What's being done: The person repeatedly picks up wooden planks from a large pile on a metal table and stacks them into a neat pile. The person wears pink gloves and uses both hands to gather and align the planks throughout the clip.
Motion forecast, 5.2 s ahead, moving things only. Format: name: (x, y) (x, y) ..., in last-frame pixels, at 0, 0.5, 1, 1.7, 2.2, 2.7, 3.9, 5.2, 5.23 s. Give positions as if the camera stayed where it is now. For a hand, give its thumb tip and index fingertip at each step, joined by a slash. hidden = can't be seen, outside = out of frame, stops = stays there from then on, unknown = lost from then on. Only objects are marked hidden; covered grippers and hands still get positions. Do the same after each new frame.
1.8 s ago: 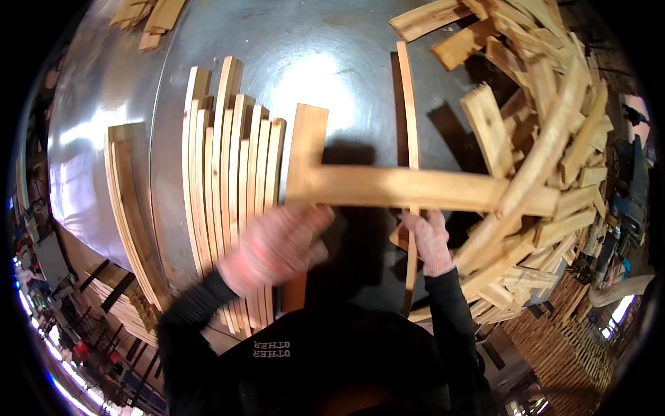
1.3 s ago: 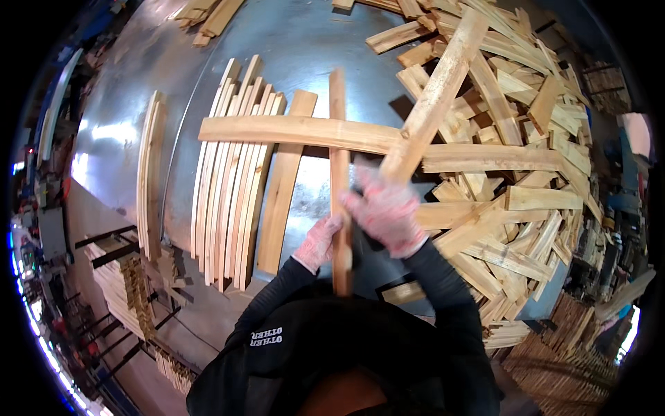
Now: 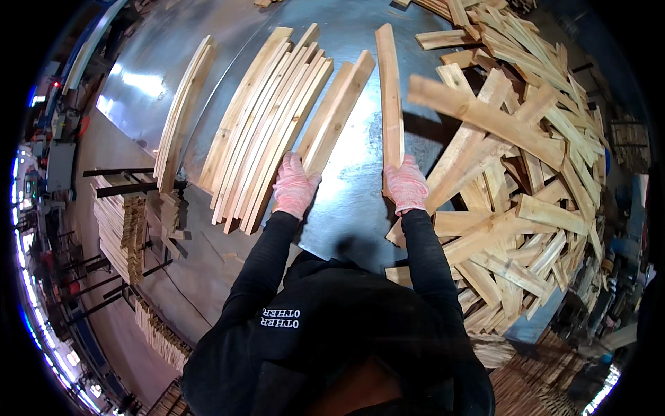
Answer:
wooden plank: (338, 120) (311, 127) (298, 146) (298, 146) (298, 146) (298, 146) (302, 134) (278, 143) (278, 143)
wooden plank: (321, 120) (302, 125) (282, 144) (282, 144) (282, 144) (282, 144) (282, 144) hidden hidden
wooden plank: (391, 109) (368, 112) (370, 105) (346, 103) (358, 133) (361, 147) (407, 148) (314, 135) (308, 136)
wooden plank: (488, 120) (447, 149) (357, 63) hidden hidden hidden hidden hidden hidden
wooden plank: hidden hidden hidden (444, 154) (372, 163) (375, 165) (413, 162) (329, 141) (323, 141)
left hand: (317, 176)/(293, 155) (296, 179)/(280, 159) (384, 189)/(364, 150) (323, 183)/(318, 156) (359, 204)/(340, 171) (332, 205)/(334, 192) (303, 192)/(292, 163) (236, 148)/(234, 148) (226, 144)/(220, 143)
right hand: (390, 166)/(406, 160) (442, 171)/(437, 134) (416, 126)/(446, 68) (445, 185)/(463, 134) (367, 162)/(367, 160) (366, 157)/(367, 151) (401, 157)/(401, 157) (309, 157)/(344, 146) (302, 158)/(338, 146)

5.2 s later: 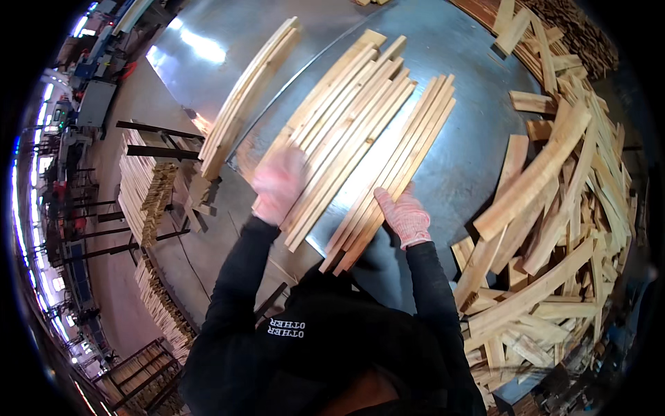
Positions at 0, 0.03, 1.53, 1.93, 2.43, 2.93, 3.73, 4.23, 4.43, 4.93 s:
bunch of wooden planks: hidden hidden (454, 194) (467, 223) (466, 241) (428, 194) (411, 163) (416, 160) (411, 160) (416, 173)
wooden plank: hidden hidden (503, 169) (480, 246) (464, 259) (432, 202) hidden hidden hidden hidden
wooden plank: hidden hidden hidden hidden hidden (498, 231) (504, 132) (473, 205) (470, 211) (431, 175)
left hand: (302, 162)/(298, 160) (289, 153)/(281, 149) (455, 188)/(467, 189) (473, 220)/(474, 214) (474, 219)/(476, 214) (442, 213)/(434, 183) (388, 223)/(366, 181) (392, 219)/(371, 178) (388, 219)/(367, 178) (402, 239)/(370, 188)
right hand: (378, 191)/(412, 184) (371, 190)/(406, 183) (516, 215)/(526, 205) (566, 236)/(584, 255) (505, 288)/(521, 274) (478, 295)/(494, 265) (521, 182)/(541, 169) (487, 230)/(457, 219) (475, 233)/(443, 224) (398, 223)/(396, 224)

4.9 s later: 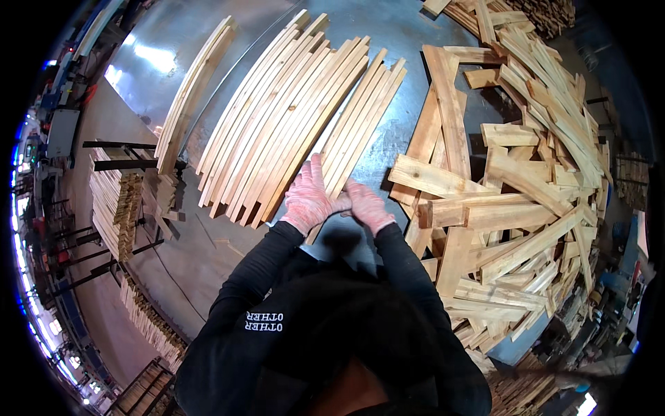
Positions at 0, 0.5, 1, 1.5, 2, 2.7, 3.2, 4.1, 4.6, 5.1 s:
row of aligned wooden planks: (276, 123) (276, 123) (279, 131) (246, 113) (243, 106) (185, 67) (179, 76) stops
narrow stack of long planks: (191, 92) (191, 92) (191, 92) (191, 92) (201, 78) (136, 72) (155, 81) stops
bunch of wooden planks: (353, 135) (365, 151) (338, 136) (288, 118) (281, 112) hidden hidden hidden hidden hidden
wooden plank: (369, 135) (381, 152) (352, 133) (302, 116) (293, 111) hidden hidden hidden hidden hidden
wooden plank: hidden hidden hidden hidden hidden hidden (323, 99) (384, 170) (395, 228) (397, 249)
wooden plank: hidden hidden hidden hidden hidden hidden hidden (439, 302) (396, 206) (406, 216)
wooden plank: hidden hidden hidden hidden hidden hidden hidden (438, 276) (437, 270) (415, 248)
left hand: (346, 199)/(309, 155) (340, 185)/(349, 187) (211, 123)/(202, 127) (193, 106)/(189, 111) (187, 112)/(172, 107) (127, 105)/(115, 102) (222, 89)/(240, 88) (385, 216)/(386, 191) (397, 232)/(403, 222) (407, 234)/(414, 219)
right hand: (342, 185)/(342, 190) (372, 167)/(382, 162) (313, 162)/(357, 151) (292, 147)/(314, 140) (280, 143)/(301, 133) (176, 104)/(191, 104) (301, 104)/(297, 96) (446, 311)/(466, 292) (422, 287)/(457, 284) (442, 287)/(467, 262)

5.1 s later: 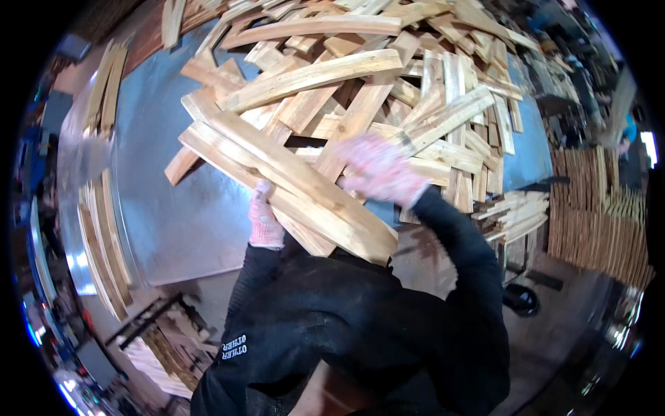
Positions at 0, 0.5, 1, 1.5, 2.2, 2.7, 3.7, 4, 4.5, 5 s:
wooden plank: (281, 198) (258, 197) (221, 205) (187, 214) (189, 210) (165, 210) (161, 212) (156, 217) (156, 206) (139, 204)
wooden plank: (255, 172) (232, 187) (197, 193) (165, 209) (185, 194) (176, 192) (153, 197) (152, 208) (153, 200) (139, 198)
wooden plank: (301, 182) (269, 196) (225, 204) (191, 217) (192, 211) (165, 210) (161, 214) (157, 218) (155, 206) hidden
pale wooden plank: (436, 125) (375, 120) (302, 108) (281, 147) (232, 127) (232, 127) (232, 127) hidden hidden hidden
wooden plank: (364, 109) (364, 109) (364, 109) (364, 109) (364, 109) (204, 180) (152, 208) (147, 213) (154, 200) hidden
wooden plank: hidden hidden hidden hidden (250, 133) (250, 133) (266, 126) (197, 139) (149, 190) (134, 192)
long wooden plank: hidden hidden hidden hidden hidden hidden (225, 45) (225, 45) (146, 108) (131, 120)
left hand: (267, 181)/(274, 166) (235, 184)/(244, 174) (214, 201)/(225, 193) (172, 208)/(178, 202) (188, 211)/(180, 207) (158, 208)/(152, 210) (175, 230)/(150, 229) (169, 235)/(148, 233) (174, 228)/(146, 222) (158, 223)/(134, 214)
right hand: (347, 186)/(341, 145) (368, 131)/(337, 110) (298, 124)/(262, 90) (266, 164)/(250, 127) (169, 191)/(173, 172) (181, 195)/(192, 177) (291, 171)/(257, 168) (214, 163)/(198, 134) (176, 116)/(175, 93) (164, 114)/(172, 116)

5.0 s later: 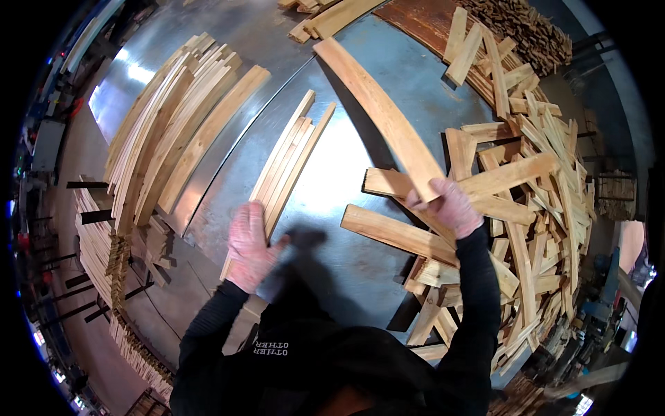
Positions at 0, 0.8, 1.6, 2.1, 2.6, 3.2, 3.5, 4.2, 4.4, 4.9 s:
wooden plank: (268, 177) (238, 190) stops
wooden plank: (283, 182) hidden (273, 202) (273, 202) (273, 202) hidden hidden hidden hidden hidden
wooden plank: (293, 182) hidden (285, 195) stops
long wooden plank: (382, 116) (330, 37) stops
wooden plank: hidden (475, 171) (451, 124) (402, 163) hidden hidden hidden hidden hidden hidden
wooden plank: hidden hidden hidden hidden (439, 191) (442, 118) (467, 56) (441, 71) stops
wooden plank: (403, 235) (403, 235) (403, 235) (403, 235) (403, 235) (403, 235) (403, 235) (409, 252) (367, 225) (308, 203)
wooden plank: hidden hidden hidden hidden hidden (498, 237) (485, 258) (530, 239) (465, 250) (401, 241)
left hand: (286, 239)/(266, 200) (375, 121)/(379, 106) (149, 187)/(139, 174) (228, 219)/(201, 180) (301, 257)/(282, 212) (427, 175)/(417, 163) (454, 118)/(433, 94) (376, 285)/(373, 267) (344, 267)/(338, 249) (288, 263)/(273, 246)
right hand: (430, 190)/(417, 182) (452, 155)/(491, 171) (479, 172)/(489, 148) (385, 192)/(382, 178) (430, 210)/(463, 192) (449, 280)/(482, 267) (441, 299)/(467, 278) (537, 212)/(526, 206) (512, 216)/(478, 205) (439, 188)/(412, 189)

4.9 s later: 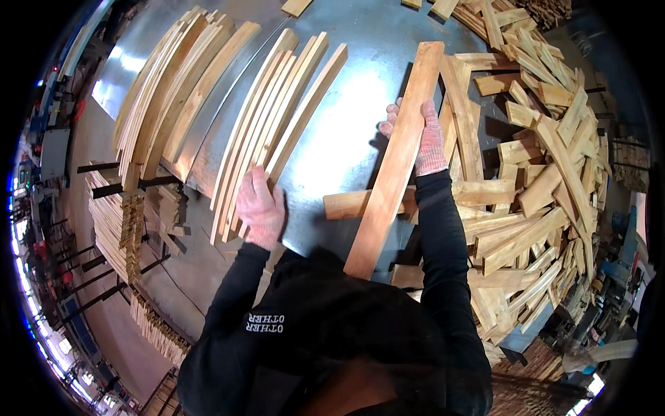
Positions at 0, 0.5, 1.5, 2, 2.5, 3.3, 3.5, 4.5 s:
wooden plank: (299, 125) (312, 127) (312, 116) (291, 129) (274, 144) (274, 144) (274, 144) hidden
wooden plank: (400, 161) (362, 76) hidden hidden hidden hidden hidden hidden
wooden plank: hidden (542, 154) (518, 117) (303, 120) (286, 145) (286, 145) (286, 145) hidden
wooden plank: (405, 200) (405, 200) (405, 200) (405, 200) (438, 194) (330, 153) (329, 144) hidden
wooden plank: hidden hidden hidden hidden (482, 88) (347, 142) (346, 137) outside
wooden plank: hidden hidden hidden hidden (438, 125) (438, 125) (440, 130) (355, 156)
left hand: (283, 188)/(266, 168) (333, 150)/(329, 143) (295, 166)/(286, 147) (275, 182)/(272, 158) (356, 212)/(363, 180) (336, 223)/(336, 205) (330, 216)/(321, 191) outside
right hand: (430, 99)/(403, 103) (475, 105)/(503, 90) (505, 77)/(517, 66) (370, 91)/(395, 80) (487, 48)/(489, 34) (352, 124)/(382, 115) (416, 141)/(455, 132) (341, 180)/(352, 167)

